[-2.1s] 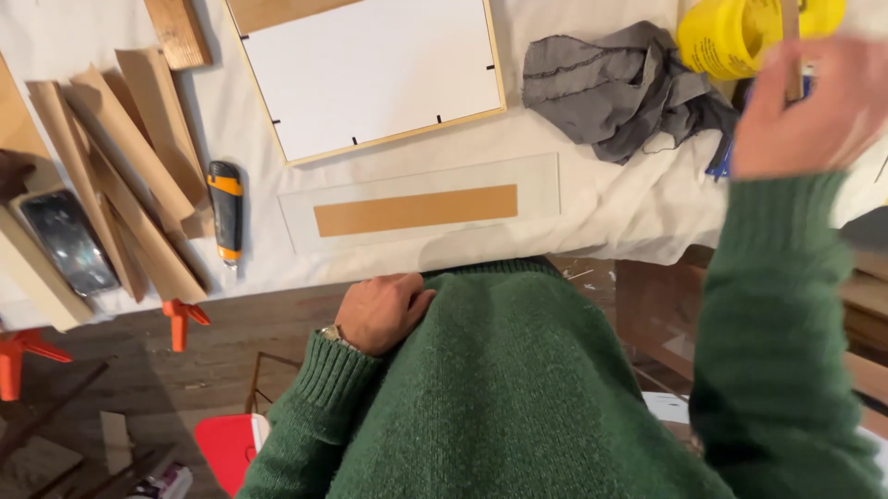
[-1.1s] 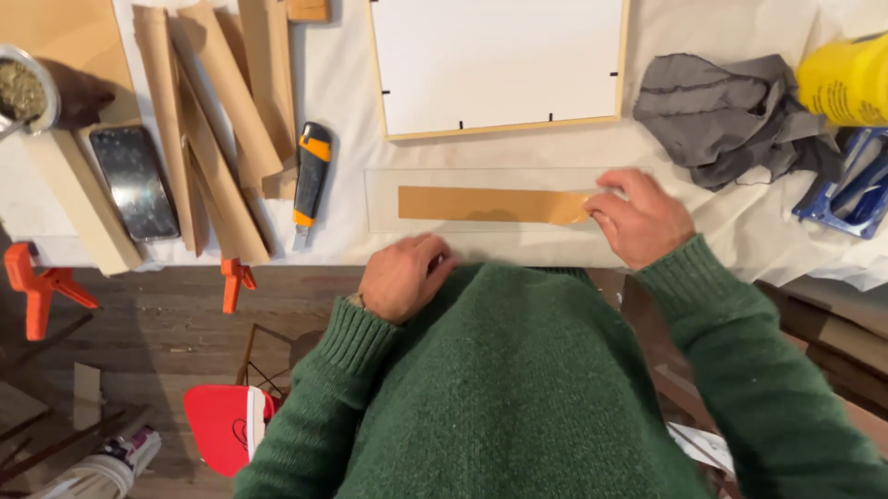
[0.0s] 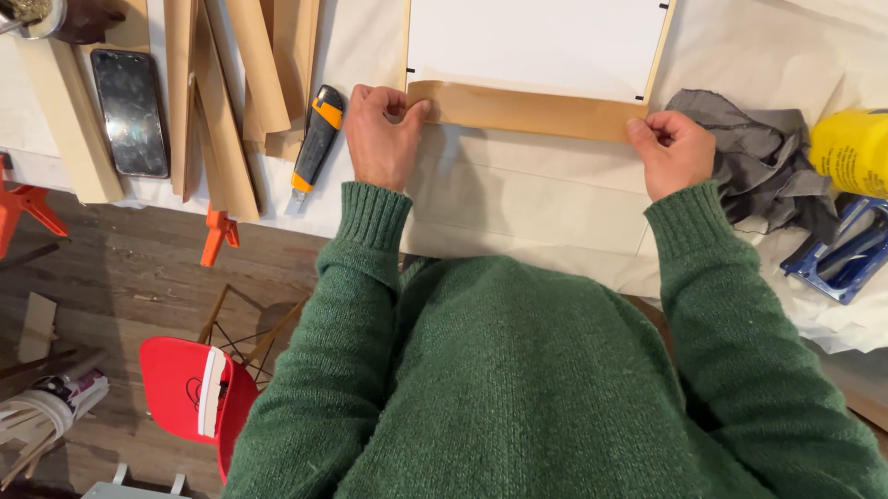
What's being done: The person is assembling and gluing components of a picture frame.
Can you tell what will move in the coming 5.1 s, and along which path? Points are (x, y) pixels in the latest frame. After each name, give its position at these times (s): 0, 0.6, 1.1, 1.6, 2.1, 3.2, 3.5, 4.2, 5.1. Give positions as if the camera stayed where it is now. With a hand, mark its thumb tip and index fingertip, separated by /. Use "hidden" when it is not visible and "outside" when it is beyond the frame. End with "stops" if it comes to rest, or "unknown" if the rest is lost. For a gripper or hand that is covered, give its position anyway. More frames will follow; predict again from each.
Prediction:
left hand: (424, 105)/(405, 109) (397, 115)/(373, 102) (501, 189)/(460, 129) (500, 188)/(461, 129) (473, 179)/(417, 113) (591, 219)/(584, 143) (565, 204)/(562, 131) (565, 206)/(565, 133) (613, 215)/(623, 140)
right hand: (631, 123)/(638, 130) (630, 124)/(638, 130) (638, 121)/(646, 127) (638, 119)/(646, 127) (642, 119)/(647, 124) (638, 128)/(646, 134) (642, 131)/(651, 137) (646, 134)/(654, 137) (653, 133)/(666, 138)

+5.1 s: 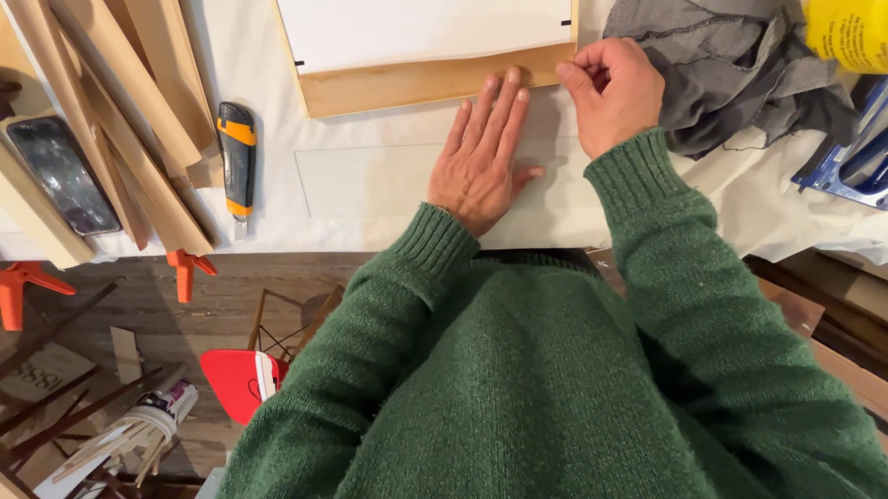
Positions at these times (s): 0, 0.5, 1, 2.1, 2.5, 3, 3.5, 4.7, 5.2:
long brown paper tape strip: (438, 80) (424, 82) (413, 51) stops
grey cloth rag: (721, 69) (721, 69) (642, 107) (336, 182) (358, 204) (524, 34) (433, 39) (490, 12) (374, 74)
left hand: (538, 172)/(517, 88) (591, 172)/(576, 86) (385, 117)/(349, 148) (199, 17)/(251, 62) (322, 200)/(341, 198) outside outside outside/(207, 9) outside/(217, 11)
right hand: (563, 64)/(580, 66) (640, 71)/(665, 37) (648, 90)/(666, 68) (353, 127)/(363, 91) (320, 209)/(329, 182) (478, 25)/(509, 38) (399, 49)/(427, 45) (404, 5)/(423, 10) (332, 79)/(351, 71)

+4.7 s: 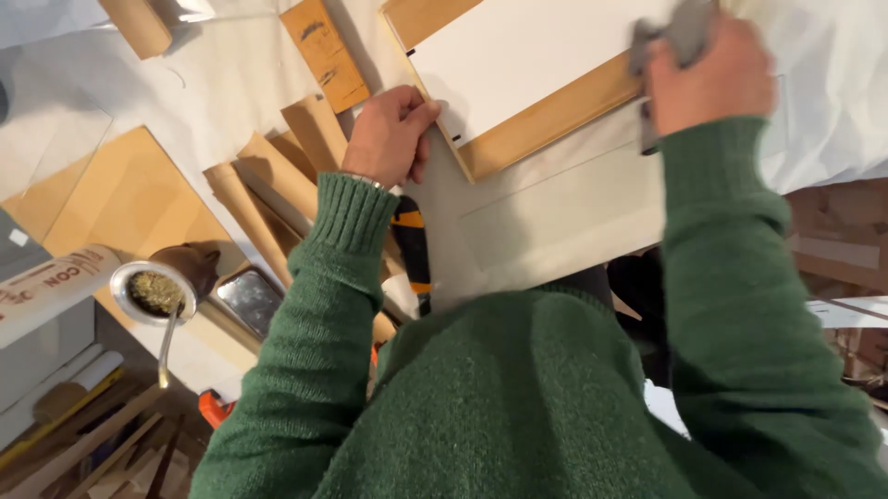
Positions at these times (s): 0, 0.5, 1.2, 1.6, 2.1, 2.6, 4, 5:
wooden picture frame with white backing: (544, 42) (544, 42) (544, 42) (544, 42) (583, 41) (577, 54) (577, 17) (577, 17)
long brown paper tape strip: (583, 105) (583, 105) (583, 105) (583, 105) (618, 115) (671, 24) (662, 3) (662, 3)
short brown paper tape strip: (282, 177) (282, 177) (282, 177) (282, 177) (282, 177) (282, 177) (363, 184) (617, 212)
grey cloth rag: (673, 44) (551, 130) (793, 72) outside stops
left hand: (439, 96)/(431, 123) (449, 96)/(441, 122) (468, 107)/(463, 126) (436, 85)/(452, 111) outside (563, 139)/(545, 165) (434, 325)/(439, 347) (554, 230)/(543, 212)
right hand: (620, 69)/(633, 67) (549, 152)/(569, 141) (783, 77)/(796, 54) (855, 78)/outside (615, 147)/(601, 167) (703, 147)/(711, 136) (426, 229)/(399, 224) (693, 189)/(707, 184)

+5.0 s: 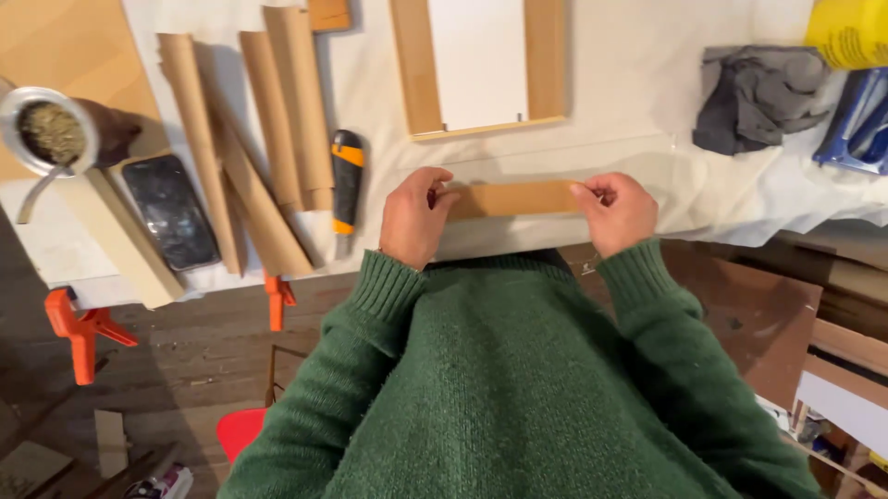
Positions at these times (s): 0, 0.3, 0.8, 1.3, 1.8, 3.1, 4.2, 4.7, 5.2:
short brown paper tape strip: (513, 198) (540, 183) (550, 178) (550, 178) (550, 178) (524, 176) hidden hidden (520, 193)
foam brush with wooden handle: hidden hidden outside outside hidden (541, 180) (595, 188) (525, 221) (455, 254)
left hand: (453, 196)/(445, 178) (476, 190)/(464, 173) (457, 180)/(450, 192) (489, 196)/(473, 227) (491, 230)/(488, 222) (454, 244)/(460, 221) unknown
right hand: (576, 189)/(589, 188) (616, 164)/(648, 165) outside outside outside (546, 191)/(545, 180) (586, 219)/(585, 199) (482, 269)/(485, 255) (485, 276)/(475, 264)

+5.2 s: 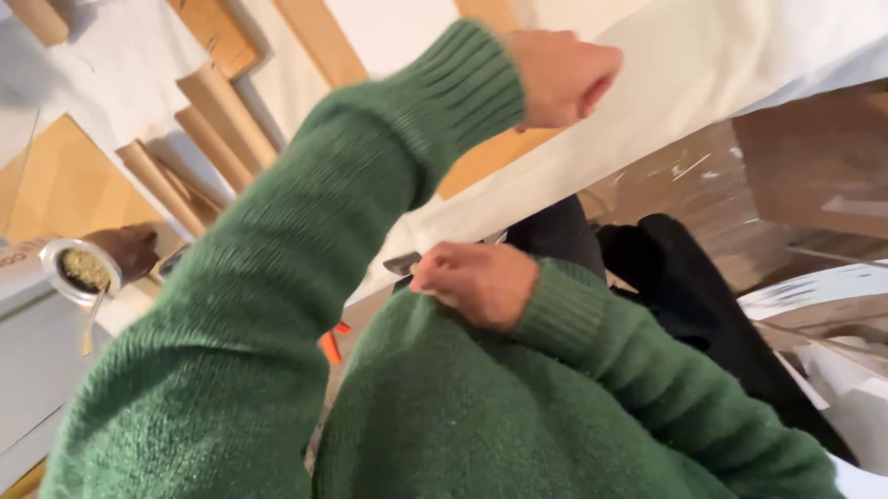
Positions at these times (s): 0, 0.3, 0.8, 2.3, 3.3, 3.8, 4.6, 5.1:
short brown paper tape strip: (497, 152) (497, 152) (497, 152) (434, 105) (445, 93) stops
foam brush with wooden handle: (412, 266) outside outside hidden hidden hidden hidden hidden
left hand: (642, 80)/(655, 41) (450, 125)/(427, 112) (419, 241)/(451, 277) (343, 216)/(322, 206) (358, 159)/(340, 140) (358, 161)/(339, 144) (357, 156)/(342, 141) (366, 160)/(343, 140)
right hand: (451, 277)/(435, 269) outside outside (486, 38)/(488, 29) (515, 42)/(527, 39) (517, 42)/(528, 38) (513, 62)/(523, 43) (513, 61)/(523, 39)

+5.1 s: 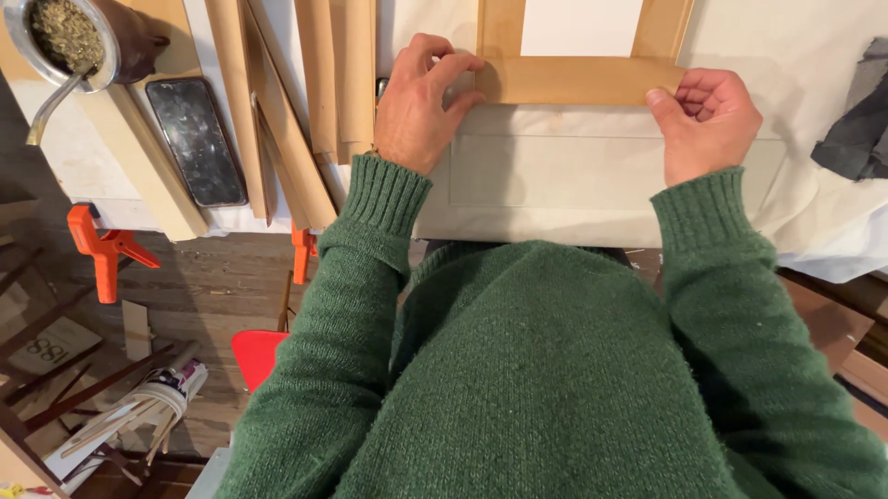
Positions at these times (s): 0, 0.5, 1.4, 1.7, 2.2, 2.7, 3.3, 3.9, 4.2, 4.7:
short brown paper tape strip: (579, 80) (576, 80) (579, 75) (587, 66) (586, 26) stops
grey cloth rag: (857, 122) (857, 122) (857, 122) (857, 122) (883, 87) (508, 51) (506, 29) (439, 42) (441, 40) (509, 51)
left hand: (477, 98)/(473, 64) (484, 98)/(485, 64) (482, 93)/(486, 54) (469, 83)/(482, 56) (457, 51)/(436, 69) outside outside outside outside outside
right hand: (655, 94)/(679, 80) (657, 97)/(684, 87) (545, 173)/(614, 87) (836, 171)/outside outside (525, 73)/(541, 17) (506, 49)/(515, 11) (445, 28)/(463, 4) (448, 24)/(472, 19) (498, 58)/(507, 20)

